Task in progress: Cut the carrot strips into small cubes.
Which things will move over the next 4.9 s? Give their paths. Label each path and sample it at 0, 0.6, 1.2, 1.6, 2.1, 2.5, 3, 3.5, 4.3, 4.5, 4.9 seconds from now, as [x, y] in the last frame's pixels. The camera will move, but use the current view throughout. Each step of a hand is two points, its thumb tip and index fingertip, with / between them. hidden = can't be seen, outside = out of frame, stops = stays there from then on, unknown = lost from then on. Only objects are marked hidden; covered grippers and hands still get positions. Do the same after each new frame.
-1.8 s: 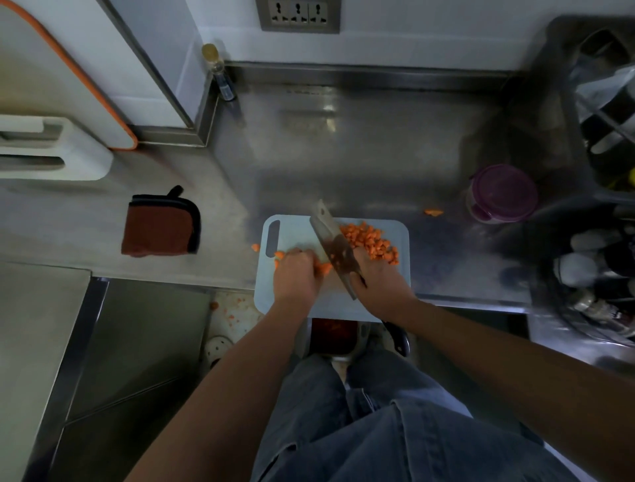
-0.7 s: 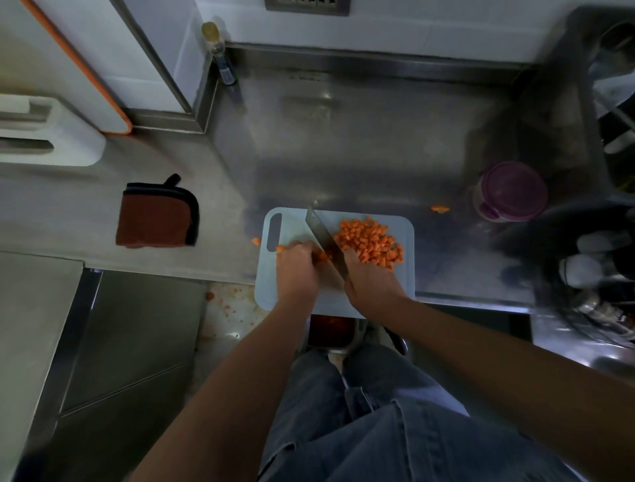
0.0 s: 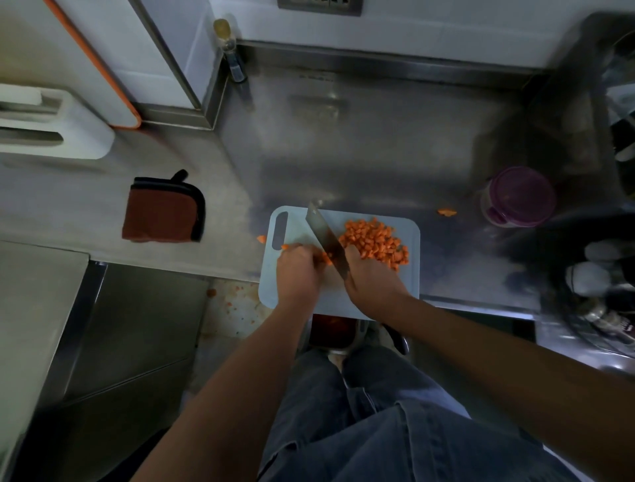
cleaver with black handle: [332, 248] [337, 237] [330, 242] [326, 244] [329, 237] [321, 248] [333, 250] [334, 249] [325, 243] stops
bunch of carrot strips: [324, 258] [323, 259] [324, 260] [323, 260] [325, 263] [313, 258] [290, 253] [294, 251] [317, 252] stops
left hand: [318, 257]/[322, 257] [318, 255]/[322, 256] [317, 257]/[321, 262] [314, 259]/[316, 263] [317, 258]/[313, 261] [304, 265]/[303, 262] [271, 266]/[271, 259] [295, 245]/[291, 252] [313, 248]/[317, 251] [312, 248]/[314, 248] [312, 246]/[312, 241]

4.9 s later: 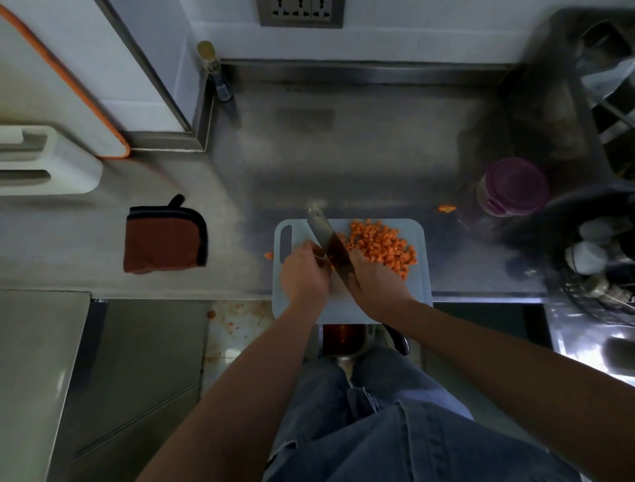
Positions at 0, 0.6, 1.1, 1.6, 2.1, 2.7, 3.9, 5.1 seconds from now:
cleaver with black handle: [334, 250] [336, 243] [330, 264] [339, 263] [347, 266] [336, 260] [334, 260] [340, 258]
bunch of carrot strips: [323, 260] [323, 260] [298, 264] [313, 295] [335, 278] [332, 277] [328, 279] [297, 263]
left hand: [321, 257]/[320, 252] [319, 259]/[318, 250] [297, 258]/[295, 273] [305, 293]/[303, 285] [326, 274]/[328, 278] [322, 274]/[327, 280] [321, 273]/[325, 276] [293, 268]/[289, 272]
right hand: [349, 272]/[348, 260] [352, 266]/[353, 251] [346, 280]/[344, 265] [357, 284]/[356, 267] [364, 287]/[363, 277] [359, 292]/[353, 272] [352, 279]/[351, 269] [359, 279]/[359, 272]

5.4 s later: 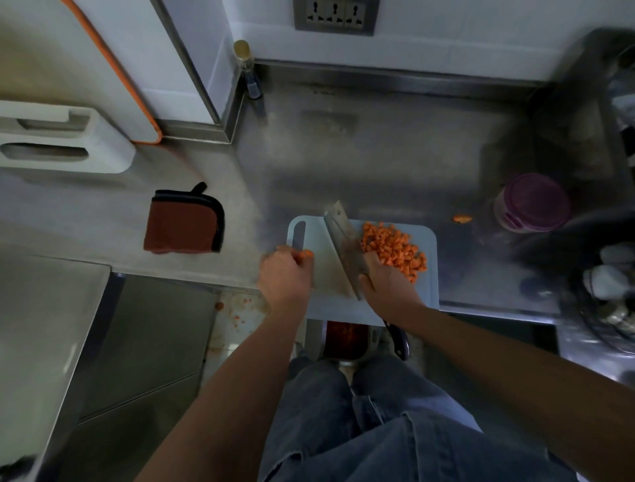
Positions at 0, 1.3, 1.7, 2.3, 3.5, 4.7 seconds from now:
cleaver with black handle: [346, 251] [351, 249] [346, 253] [345, 254] [362, 237] [341, 250]
bunch of carrot strips: [306, 255] [342, 268] [338, 267] stops
left hand: [304, 250]/[299, 261] [338, 262]/[330, 283] [335, 262]/[330, 272] [336, 263]/[335, 264] [332, 262]/[335, 267] [324, 261]/[328, 264]
right hand: [362, 272]/[362, 265] [367, 272]/[367, 260] [363, 274]/[362, 261] [361, 278]/[360, 266] [373, 256]/[370, 246] [359, 276]/[359, 265]

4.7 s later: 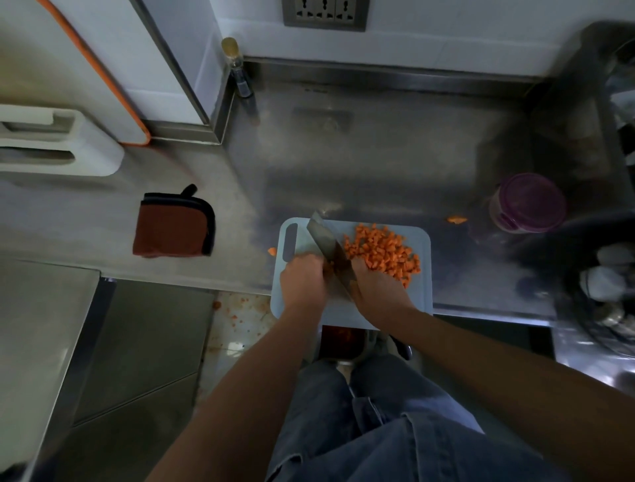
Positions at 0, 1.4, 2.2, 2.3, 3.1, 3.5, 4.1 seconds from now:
cleaver with black handle: [332, 253] [370, 239] [345, 258] [338, 260] [329, 257] [332, 251] [348, 260]
bunch of carrot strips: [326, 268] [342, 264] [327, 272] [327, 272] [322, 273] hidden hidden
left hand: [316, 264]/[320, 267] [337, 258]/[336, 257] [318, 269]/[320, 272] [314, 269]/[318, 272] [310, 266]/[315, 269] [310, 271]/[307, 269] [298, 291]/[301, 282]
right hand: [351, 280]/[351, 269] [377, 263]/[381, 250] [363, 280]/[360, 264] [357, 283]/[354, 270] [345, 282]/[343, 264] [346, 273]/[344, 252] [361, 280]/[360, 263]

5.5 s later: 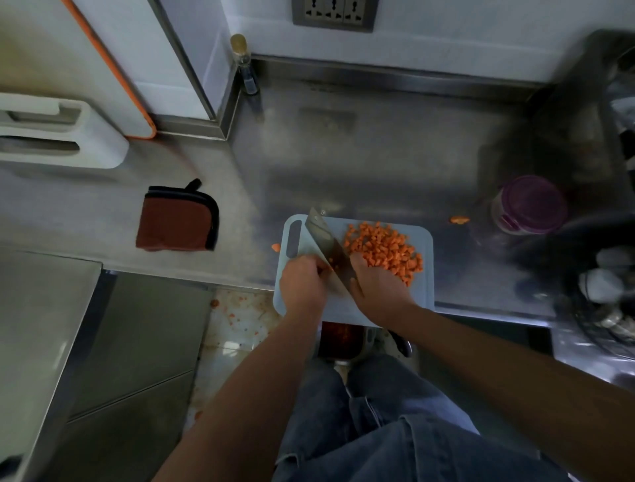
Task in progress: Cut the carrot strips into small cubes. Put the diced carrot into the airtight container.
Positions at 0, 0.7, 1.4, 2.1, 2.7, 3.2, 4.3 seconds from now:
cleaver with black handle: [333, 252] [334, 246] [402, 247] [388, 279] [374, 273] [452, 262] [508, 273]
left hand: [319, 262]/[323, 263] [319, 265]/[321, 267] [359, 238]/[360, 261] [349, 254]/[366, 268] [349, 239]/[357, 267] [400, 265]/[398, 238] [400, 276]/[376, 250]
right hand: [352, 276]/[351, 264] [351, 267]/[350, 249] [399, 266]/[401, 232] [377, 276]/[364, 247] [361, 299]/[356, 261] [418, 275]/[417, 275] [462, 270]/[458, 247]

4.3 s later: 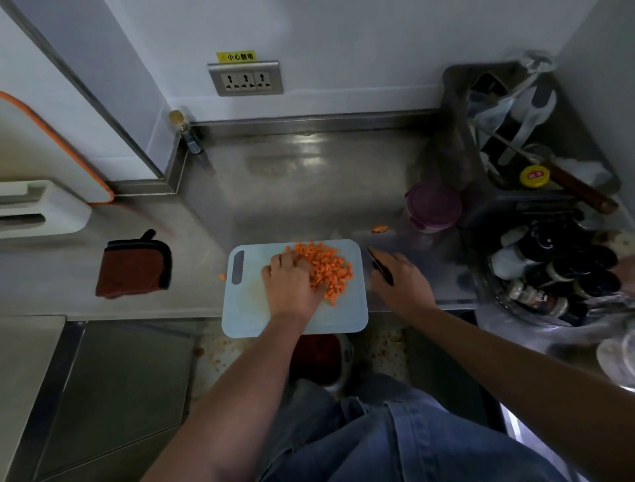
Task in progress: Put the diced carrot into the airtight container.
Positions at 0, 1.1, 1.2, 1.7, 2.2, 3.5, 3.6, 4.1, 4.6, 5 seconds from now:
cleaver with black handle: [373, 256] [349, 230] [348, 229] [342, 243] stops
round container with purple lid: [433, 207] [433, 207] [433, 207] [434, 206] [365, 218] [313, 297] [312, 298] [307, 305] [320, 293] [312, 314]
left hand: [327, 283]/[305, 264] [307, 307]/[259, 254] [311, 301]/[261, 251] [347, 247]/[344, 258] [363, 221]/[357, 231] [301, 277]/[300, 275] [301, 279]/[297, 278] [301, 293]/[298, 282] [308, 302]/[308, 291] [301, 301]/[301, 290]
right hand: [373, 267]/[370, 249] [367, 276]/[369, 247] [367, 267]/[370, 246] [420, 220]/[415, 234] [382, 231]/[380, 241] [326, 253]/[337, 285] [334, 257]/[343, 287] [330, 255]/[328, 272] [359, 268]/[351, 286] [327, 263]/[326, 284]

